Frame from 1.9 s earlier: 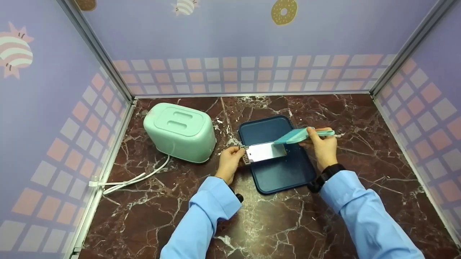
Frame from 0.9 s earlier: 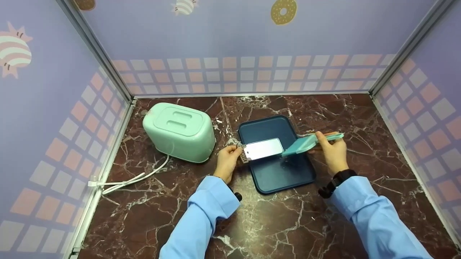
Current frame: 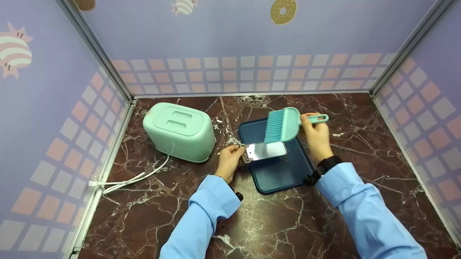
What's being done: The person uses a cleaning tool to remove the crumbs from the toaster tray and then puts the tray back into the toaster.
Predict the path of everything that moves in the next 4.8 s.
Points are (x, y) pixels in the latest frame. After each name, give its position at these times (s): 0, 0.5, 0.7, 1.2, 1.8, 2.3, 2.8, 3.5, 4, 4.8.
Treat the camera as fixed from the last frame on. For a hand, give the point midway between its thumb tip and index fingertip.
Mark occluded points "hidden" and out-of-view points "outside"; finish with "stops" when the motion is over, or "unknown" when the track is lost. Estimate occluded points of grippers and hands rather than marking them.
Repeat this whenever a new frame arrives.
metal toaster crumb tray: (264, 151) (266, 153) (266, 154) (263, 153) (262, 153) (263, 152) (264, 153) (272, 155) (256, 154) (262, 152)
small teal hand brush: (290, 124) (268, 131) (270, 133) (288, 134) (302, 133) (303, 122) (276, 126) (266, 138) (280, 139) (304, 135)
right hand: (299, 113) (275, 119) (276, 121) (294, 121) (308, 119) (311, 111) (284, 114) (273, 124) (287, 125) (309, 121)

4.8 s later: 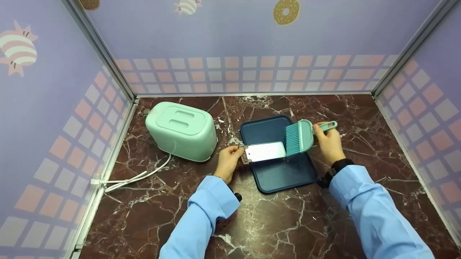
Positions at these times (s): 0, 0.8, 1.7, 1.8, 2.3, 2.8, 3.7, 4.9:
metal toaster crumb tray: (264, 152) (264, 153) (250, 154) (252, 153) (260, 151) stops
small teal hand brush: (305, 135) (285, 128) (271, 145) (274, 145) (290, 143) (301, 141) (296, 134) (299, 149)
right hand: (311, 122) (293, 115) (279, 132) (282, 131) (297, 129) (308, 128) (306, 124) (308, 137)

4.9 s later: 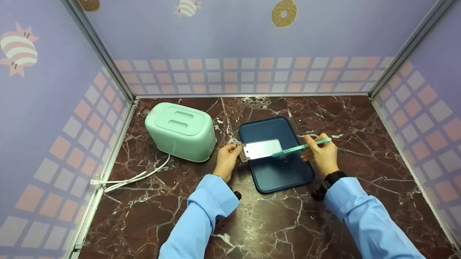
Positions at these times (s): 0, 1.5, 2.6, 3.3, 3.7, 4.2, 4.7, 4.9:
metal toaster crumb tray: (261, 150) (262, 151) (261, 151) (260, 150) (260, 150) (262, 150) (269, 153) (250, 151)
small teal hand brush: (297, 149) (281, 125) (287, 133) (303, 132) (304, 125) (281, 124) (267, 136) (272, 137)
right hand: (306, 137) (287, 118) (293, 123) (309, 122) (311, 117) (288, 115) (274, 125) (278, 125)

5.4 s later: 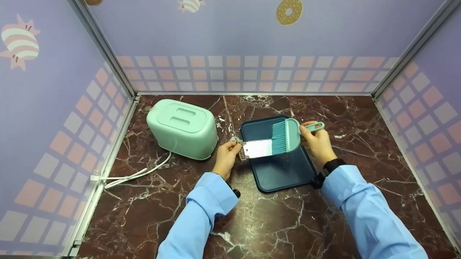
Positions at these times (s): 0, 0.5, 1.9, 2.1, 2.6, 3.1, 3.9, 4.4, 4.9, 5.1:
small teal hand brush: (292, 135) (300, 133) (275, 129) (268, 135) (275, 143) (293, 141) (304, 136) (300, 132) (296, 134) (295, 136)
right hand: (297, 123) (307, 121) (283, 120) (275, 125) (280, 133) (299, 131) (309, 127) (308, 123) (304, 126) (303, 128)

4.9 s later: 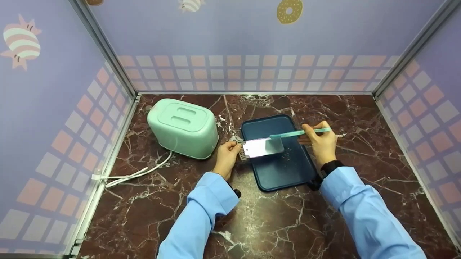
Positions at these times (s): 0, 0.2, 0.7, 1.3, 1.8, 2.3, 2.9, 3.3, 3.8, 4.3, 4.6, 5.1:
metal toaster crumb tray: (261, 147) (262, 148) (260, 147) (258, 145) (257, 145) (256, 146) (255, 144) (255, 143) (255, 143) (257, 143) (258, 139) (259, 135)
small teal hand brush: (296, 133) (295, 135) (297, 143) (305, 142) (331, 136) (347, 142) (346, 146) (341, 147) (337, 149) stops
right hand: (304, 125) (304, 127) (305, 133) (315, 133) (339, 129) (358, 136) (361, 149) (353, 157) (345, 162) (332, 152) (300, 139) (262, 146)

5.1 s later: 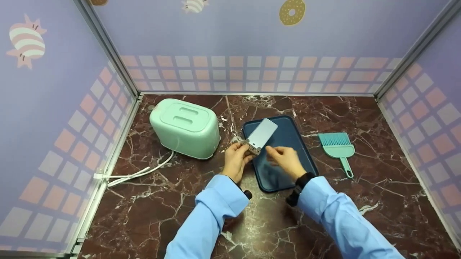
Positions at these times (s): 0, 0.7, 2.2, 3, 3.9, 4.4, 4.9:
metal toaster crumb tray: (261, 135) (265, 133) (250, 135) (240, 150) (233, 152) stops
left hand: (246, 141) (248, 141) (251, 148) (205, 108) stops
right hand: (264, 146) (257, 151) (266, 137) (257, 147) (248, 149) (247, 150) (244, 150)

